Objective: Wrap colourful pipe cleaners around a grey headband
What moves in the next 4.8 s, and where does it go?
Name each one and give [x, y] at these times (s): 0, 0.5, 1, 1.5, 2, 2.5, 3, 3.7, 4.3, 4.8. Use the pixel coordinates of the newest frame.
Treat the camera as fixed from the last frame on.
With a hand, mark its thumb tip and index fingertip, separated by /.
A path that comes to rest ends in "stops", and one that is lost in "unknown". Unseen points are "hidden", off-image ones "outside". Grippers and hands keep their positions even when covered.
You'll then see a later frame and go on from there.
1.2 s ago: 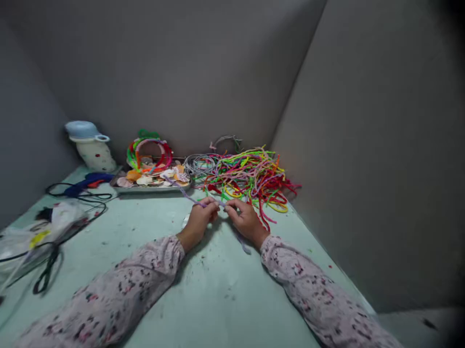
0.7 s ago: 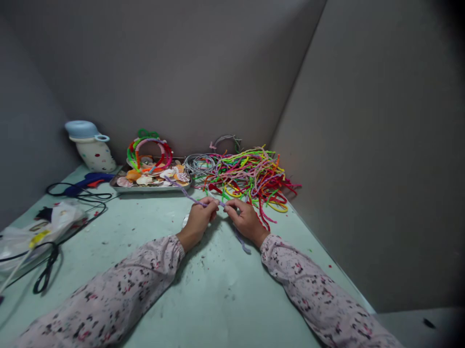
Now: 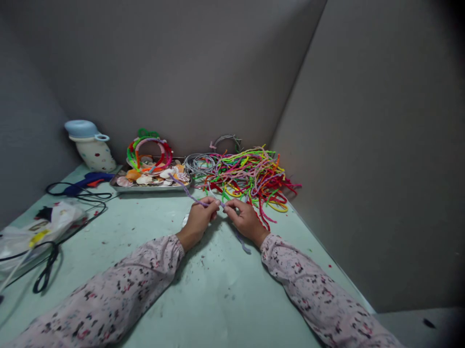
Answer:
right hand: [226, 208]/[224, 210] [227, 208]/[224, 210] [226, 207]/[224, 211] [227, 207]/[225, 210] [228, 207]/[225, 212] [228, 208]/[226, 212] [228, 207]/[225, 213] [229, 207]/[229, 213] [230, 207]/[229, 214] [233, 201]/[232, 207]

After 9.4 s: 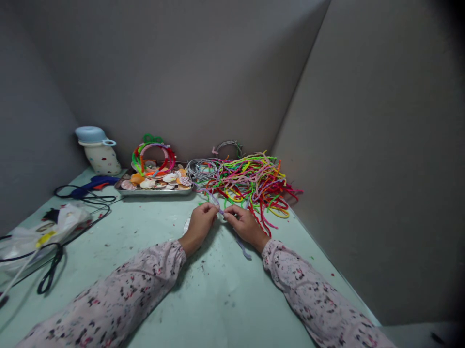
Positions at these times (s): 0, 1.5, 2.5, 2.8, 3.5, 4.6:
left hand: [220, 206]/[216, 215] [219, 205]/[216, 215] [221, 205]/[216, 215] [223, 206]/[218, 216] [221, 206]/[218, 214] [208, 194]/[207, 202]

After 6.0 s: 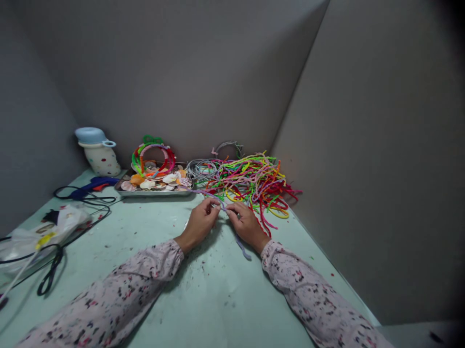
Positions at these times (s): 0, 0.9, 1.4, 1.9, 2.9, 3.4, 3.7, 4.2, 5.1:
right hand: [228, 211]/[224, 211] [227, 211]/[223, 211] [228, 211]/[223, 210] [228, 210]/[223, 209] [231, 207]/[227, 204] stops

